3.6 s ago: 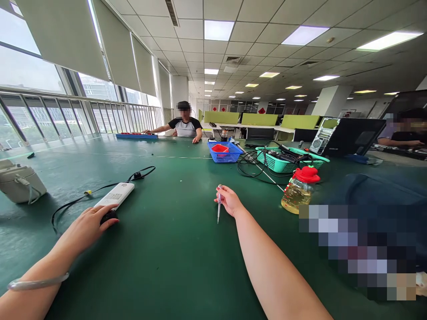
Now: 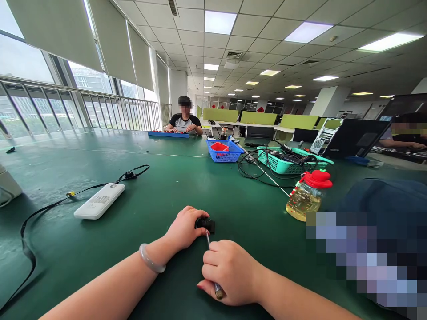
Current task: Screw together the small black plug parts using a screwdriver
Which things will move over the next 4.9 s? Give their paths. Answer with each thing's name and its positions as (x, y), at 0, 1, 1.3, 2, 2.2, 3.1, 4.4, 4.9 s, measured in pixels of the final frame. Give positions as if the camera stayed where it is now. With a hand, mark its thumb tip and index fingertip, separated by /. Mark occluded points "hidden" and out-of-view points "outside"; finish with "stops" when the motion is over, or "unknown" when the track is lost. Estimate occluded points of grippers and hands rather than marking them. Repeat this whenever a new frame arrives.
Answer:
clear-handled screwdriver: (213, 267) (213, 264) (212, 265) (212, 265) (213, 264) (213, 265) (217, 257) (222, 234)
right hand: (202, 282)/(213, 279) (202, 274)/(212, 277) (202, 274)/(211, 277) (202, 279)/(212, 279) (202, 277)/(212, 278) (203, 275)/(212, 277) (217, 259)/(207, 261) (219, 233)/(212, 236)

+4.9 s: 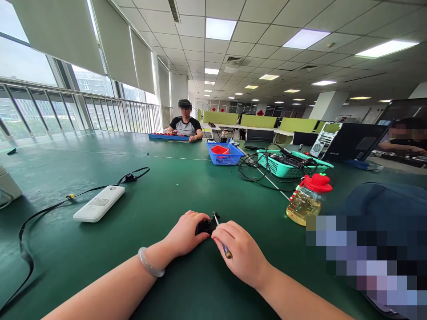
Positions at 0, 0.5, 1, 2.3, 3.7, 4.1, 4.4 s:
clear-handled screwdriver: (222, 238) (233, 219) (236, 220) (232, 219) (221, 237) (218, 250) (220, 255)
small black plug insert: (216, 220) (221, 206) stops
right hand: (220, 237)/(212, 241) (231, 219)/(235, 212) (239, 216)/(241, 207) (236, 217)/(236, 207) (223, 239)/(214, 234) (225, 251)/(206, 254) (224, 253)/(208, 261)

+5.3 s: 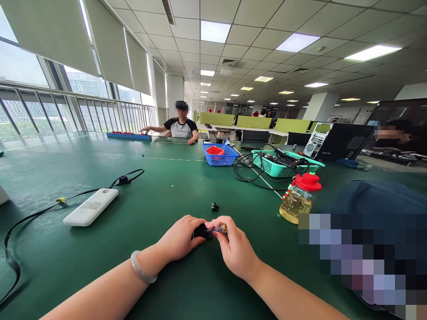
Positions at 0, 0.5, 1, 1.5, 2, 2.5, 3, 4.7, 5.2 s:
clear-handled screwdriver: (218, 229) (234, 217) (237, 206) (228, 209) (225, 213) (229, 221) (231, 232) (244, 234) (243, 236)
black plug body: (203, 232) (203, 231) (203, 231) (202, 230) (192, 223) (197, 233) (201, 242) (74, 228) (82, 237)
left hand: (205, 239)/(208, 227) (196, 220)/(206, 208) (195, 222)/(197, 226) (202, 235)/(208, 228) (195, 222)/(196, 219) (205, 237)/(208, 225) (205, 246)/(209, 241) (83, 220)/(86, 217) (68, 220)/(68, 220)
right hand: (218, 230)/(213, 226) (233, 220)/(236, 220) (235, 207)/(235, 209) (229, 210)/(227, 208) (225, 213)/(224, 211) (236, 205)/(237, 203) (229, 208)/(229, 205) (233, 211)/(229, 207) (232, 213)/(229, 208)

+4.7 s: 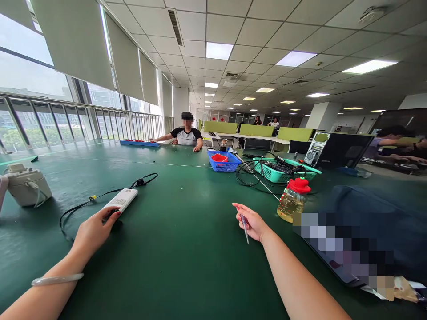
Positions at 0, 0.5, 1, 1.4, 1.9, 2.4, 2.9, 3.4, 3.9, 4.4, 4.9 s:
clear-handled screwdriver: (245, 228) (245, 229) (244, 229) (244, 229) (244, 230) (243, 229) (244, 229) (243, 230) (243, 230) (240, 227) (230, 211)
black plug body: (111, 217) (115, 225) (117, 224) (116, 224) (116, 225) (120, 222) (125, 219) (123, 220) (122, 222) (125, 219) (210, 225)
left hand: (118, 210)/(117, 209) (107, 210)/(103, 212) (113, 216)/(118, 215) (117, 219)/(119, 217) (107, 218)/(102, 217) unknown
right hand: (236, 208)/(233, 206) (235, 209)/(233, 206) (235, 210)/(232, 207) (235, 209)/(232, 207) (235, 209)/(232, 206) (235, 209)/(232, 206) (235, 209)/(232, 207) (235, 210)/(232, 207) (235, 209)/(232, 207) (235, 208)/(233, 206) (225, 213)/(225, 198)

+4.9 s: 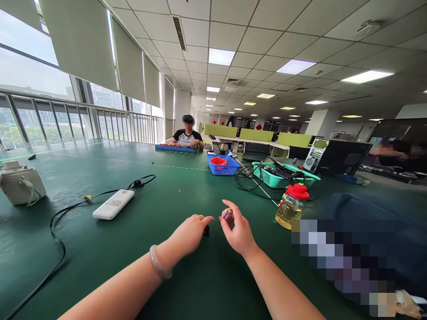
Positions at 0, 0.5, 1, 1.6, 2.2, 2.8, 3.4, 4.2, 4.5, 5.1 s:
clear-handled screwdriver: (227, 216) (216, 229) (204, 247) (201, 256) (200, 259) (201, 259) (201, 260) (203, 254) (216, 238) (206, 241)
black plug body: (206, 230) (205, 229) (203, 230) (203, 229) (204, 230) (204, 229) (205, 229) (204, 227) (203, 227) (199, 222)
left hand: (202, 232)/(213, 224) (207, 235)/(212, 222) (205, 238)/(211, 225) (202, 235)/(209, 218) (202, 234)/(208, 225) (202, 233)/(208, 225) (200, 233)/(209, 224) (202, 232)/(210, 224) (202, 230)/(207, 221) (196, 224)/(201, 216)
right hand: (222, 218)/(222, 202) (212, 229)/(209, 225) (205, 244)/(195, 247) (201, 260)/(194, 259) (200, 263)/(194, 262) (201, 262)/(195, 262) (201, 263)/(197, 263) (202, 256)/(196, 256) (213, 237)/(208, 239) (201, 245)/(203, 244)

